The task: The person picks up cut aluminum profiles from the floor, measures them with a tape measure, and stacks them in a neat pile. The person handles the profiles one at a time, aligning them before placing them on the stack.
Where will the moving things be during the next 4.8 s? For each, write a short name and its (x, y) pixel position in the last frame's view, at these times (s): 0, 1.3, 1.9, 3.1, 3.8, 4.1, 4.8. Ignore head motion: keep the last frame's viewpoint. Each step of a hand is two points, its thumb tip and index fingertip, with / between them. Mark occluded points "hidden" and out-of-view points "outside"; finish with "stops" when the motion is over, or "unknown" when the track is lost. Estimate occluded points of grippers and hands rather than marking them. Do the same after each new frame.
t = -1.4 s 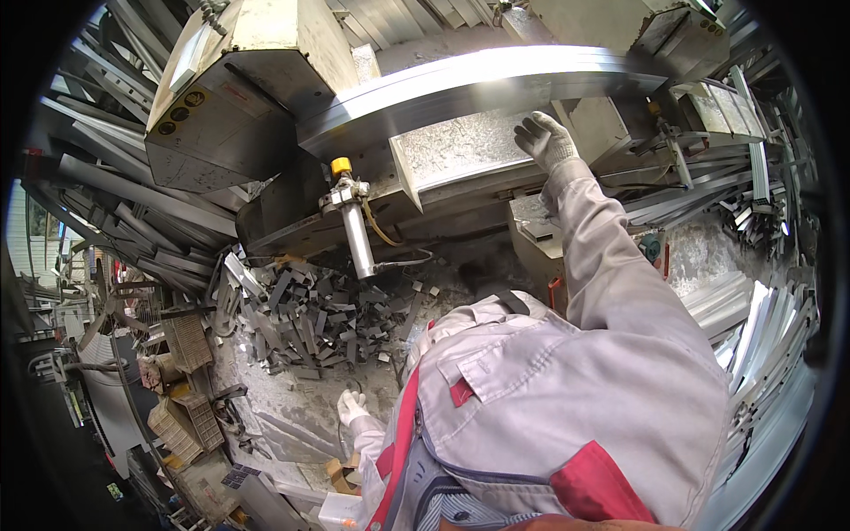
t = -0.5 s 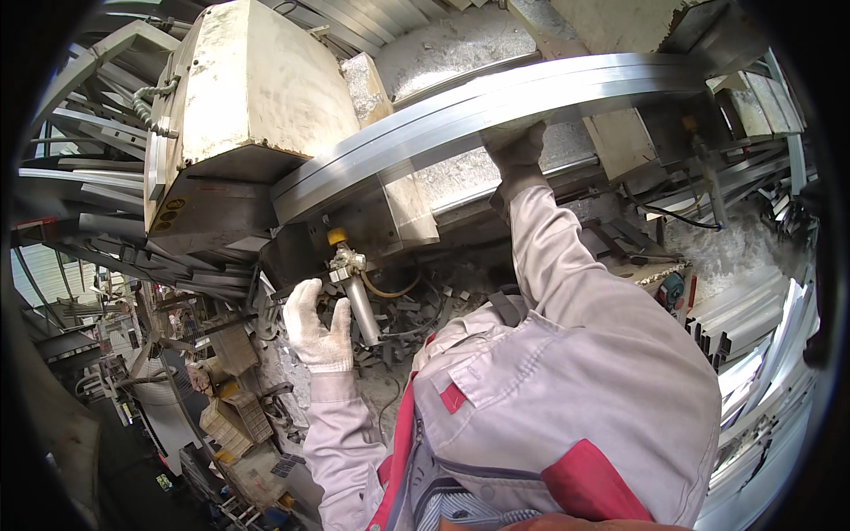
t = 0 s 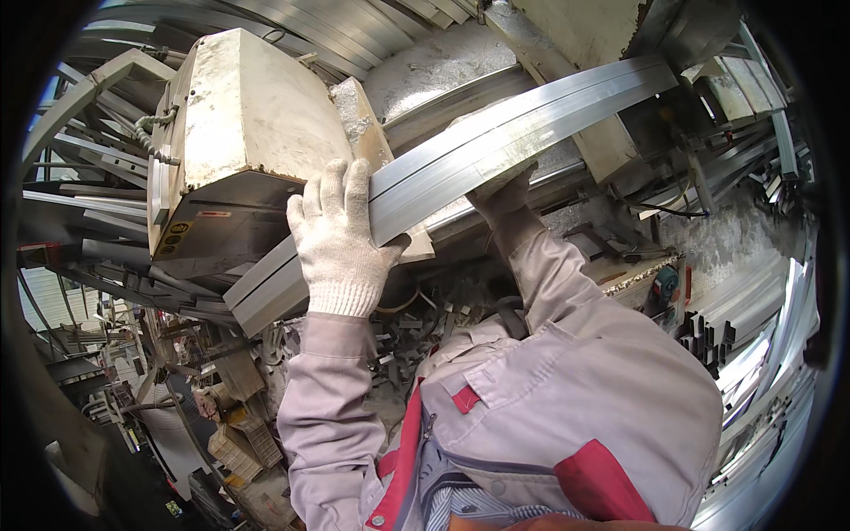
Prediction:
bundle of cut aluminum profiles: (458, 162) (260, 489) (264, 510) (271, 510) (285, 513) (300, 527) (327, 524)
left hand: (397, 240)/(365, 160) (310, 529)/(284, 528) (285, 510)/(286, 502) (269, 506)/(271, 498) (287, 508)/(286, 500) (302, 521)/(301, 516) (337, 525)/(337, 520)
right hand: (540, 158)/(487, 128) (263, 474)/(253, 445) (272, 525)/(261, 507) (249, 494)/(254, 486) (261, 503)/(268, 499) (279, 520)/(286, 515) (319, 520)/(323, 516)

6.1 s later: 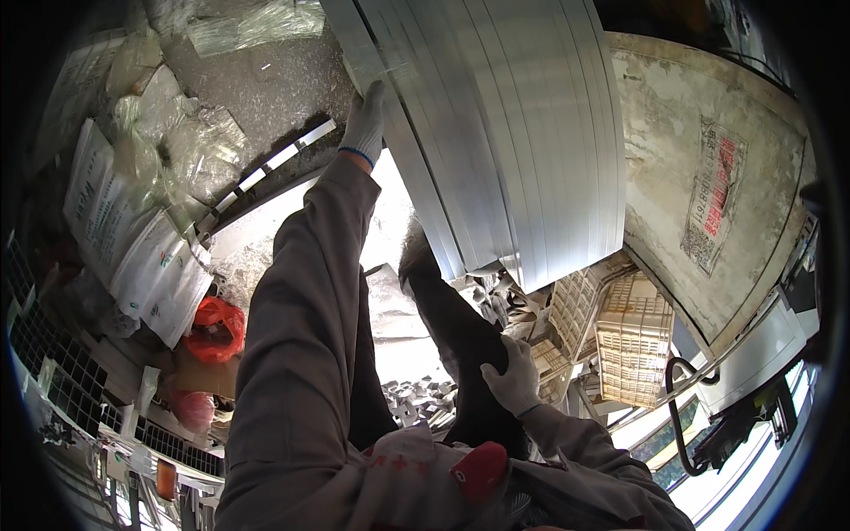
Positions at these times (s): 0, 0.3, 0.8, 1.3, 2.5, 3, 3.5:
bundle of cut aluminum profiles: (409, 90) (410, 86) (413, 93) (379, 58) (379, 58) (379, 58) hidden
left hand: (379, 80)/(369, 83) (374, 65)/(368, 67) (401, 81)/(376, 78) (303, 305)/(298, 305) (376, 447)/(380, 437) (355, 457)/(345, 440) (393, 455)/(397, 445)
right hand: (486, 367)/(507, 336) (487, 366)/(508, 337) (486, 358)/(505, 327) (470, 373)/(494, 332) (525, 286)/(521, 251) (450, 386)/(453, 347) (331, 458)/(334, 454)

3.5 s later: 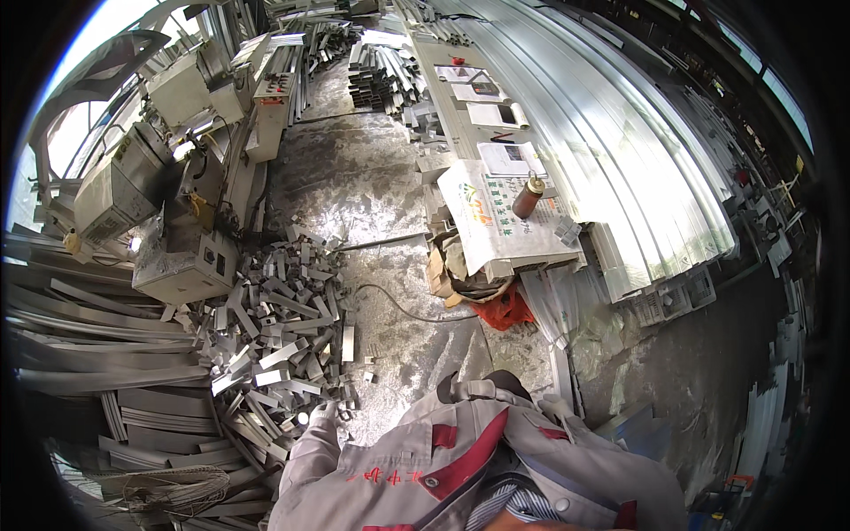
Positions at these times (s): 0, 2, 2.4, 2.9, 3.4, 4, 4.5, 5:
black and red tape measure: hidden (268, 76) (268, 76) (268, 76) (267, 83) (260, 81) (319, 28) (332, 26)
left hand: (334, 399)/(335, 404) (292, 188)/(293, 195) (305, 143)/(303, 151) (276, 91)/(267, 87) (268, 95)/(263, 92) (264, 90)/(255, 90) (313, 33)/(322, 41) (330, 35)/(335, 41)
right hand: (537, 404)/(540, 407) (406, 177)/(408, 185) (418, 132)/(420, 136) (403, 118)/(406, 124) (374, 101)/(376, 107) (376, 93)/(379, 97) (338, 44)/(344, 38) (330, 38)/(334, 30)

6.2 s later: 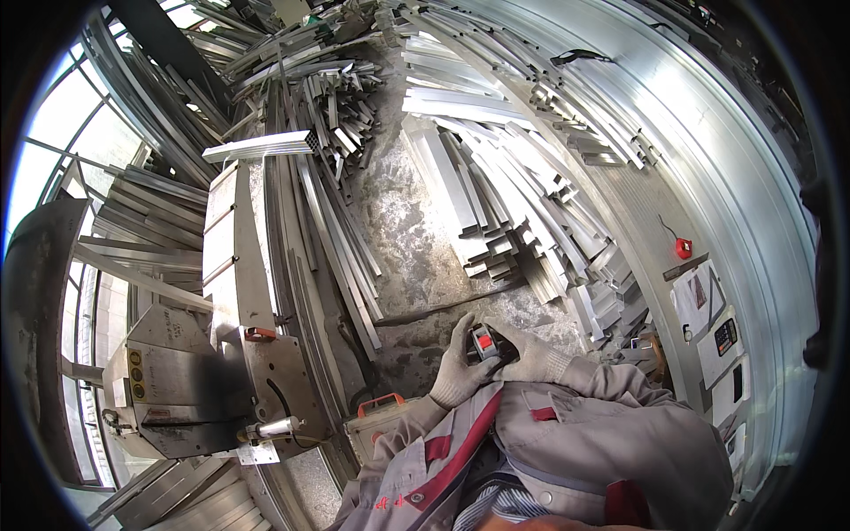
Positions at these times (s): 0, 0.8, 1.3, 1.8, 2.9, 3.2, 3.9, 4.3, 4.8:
black and red tape measure: (486, 345) (432, 248) (419, 188) (364, 141) (334, 68) (345, 63) (344, 45) (345, 41) (362, 28)
left hand: (497, 362)/(469, 313) (446, 261)/(441, 249) (432, 201)/(436, 198) (378, 166)/(385, 160) (341, 99)/(343, 102) (349, 83)/(351, 87) (345, 61)/(346, 65) (345, 52)/(345, 54) (363, 37)/(363, 39)
right hand: (494, 375)/(488, 319) (443, 260)/(444, 263) (432, 214)/(437, 215) (393, 146)/(398, 141) (357, 57)/(360, 57) (353, 64)/(355, 64) (384, 41)/(383, 43) (419, 49)/(415, 50) (410, 38)/(407, 41)

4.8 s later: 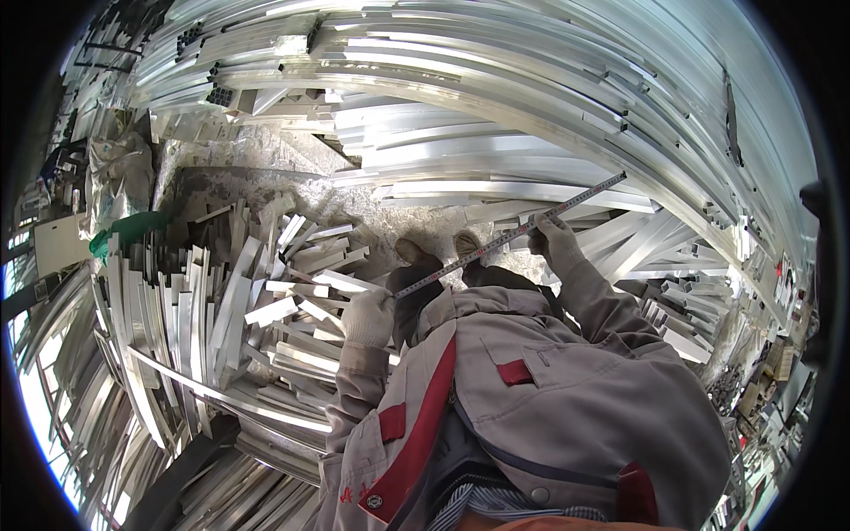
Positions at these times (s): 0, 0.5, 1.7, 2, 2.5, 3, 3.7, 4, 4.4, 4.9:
black and red tape measure: (382, 303) (362, 202) (240, 91) (267, 62) (303, 48) (308, 44) (331, 161) (327, 165) (307, 175) (310, 171)
left hand: (393, 299)/(390, 298) (365, 203)/(362, 203) (238, 104)/(235, 108) (270, 62)/(266, 66) (307, 47)/(304, 49) (314, 44)/(312, 46) (331, 160)/(336, 162) (328, 170)/(335, 171) (322, 192)/(329, 192) (318, 192)/(325, 193)
right hand: (540, 214)/(533, 222) (490, 212)/(477, 215) (528, 77)/(522, 78) (522, 126)/(521, 126) (414, 338)/(415, 335) (436, 302)/(445, 300) (463, 214)/(466, 206) (486, 186)/(486, 177) (471, 157)/(465, 153) (392, 167)/(388, 168)

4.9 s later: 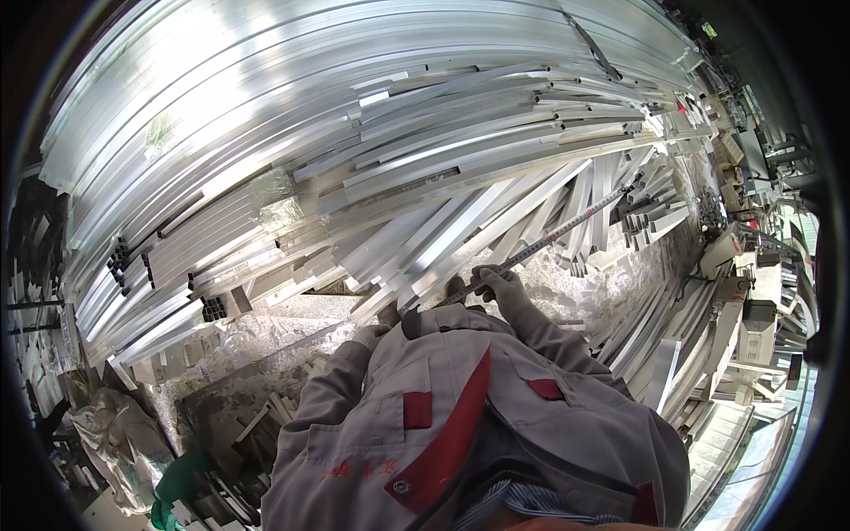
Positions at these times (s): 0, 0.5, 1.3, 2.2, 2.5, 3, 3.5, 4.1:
right hand: (482, 270)/(472, 273) (485, 271)/(476, 272) (464, 274)/(457, 275) (480, 276)/(477, 272) (470, 280)/(467, 274) (474, 282)/(472, 275) (471, 265)/(466, 258) (487, 278)/(484, 276)

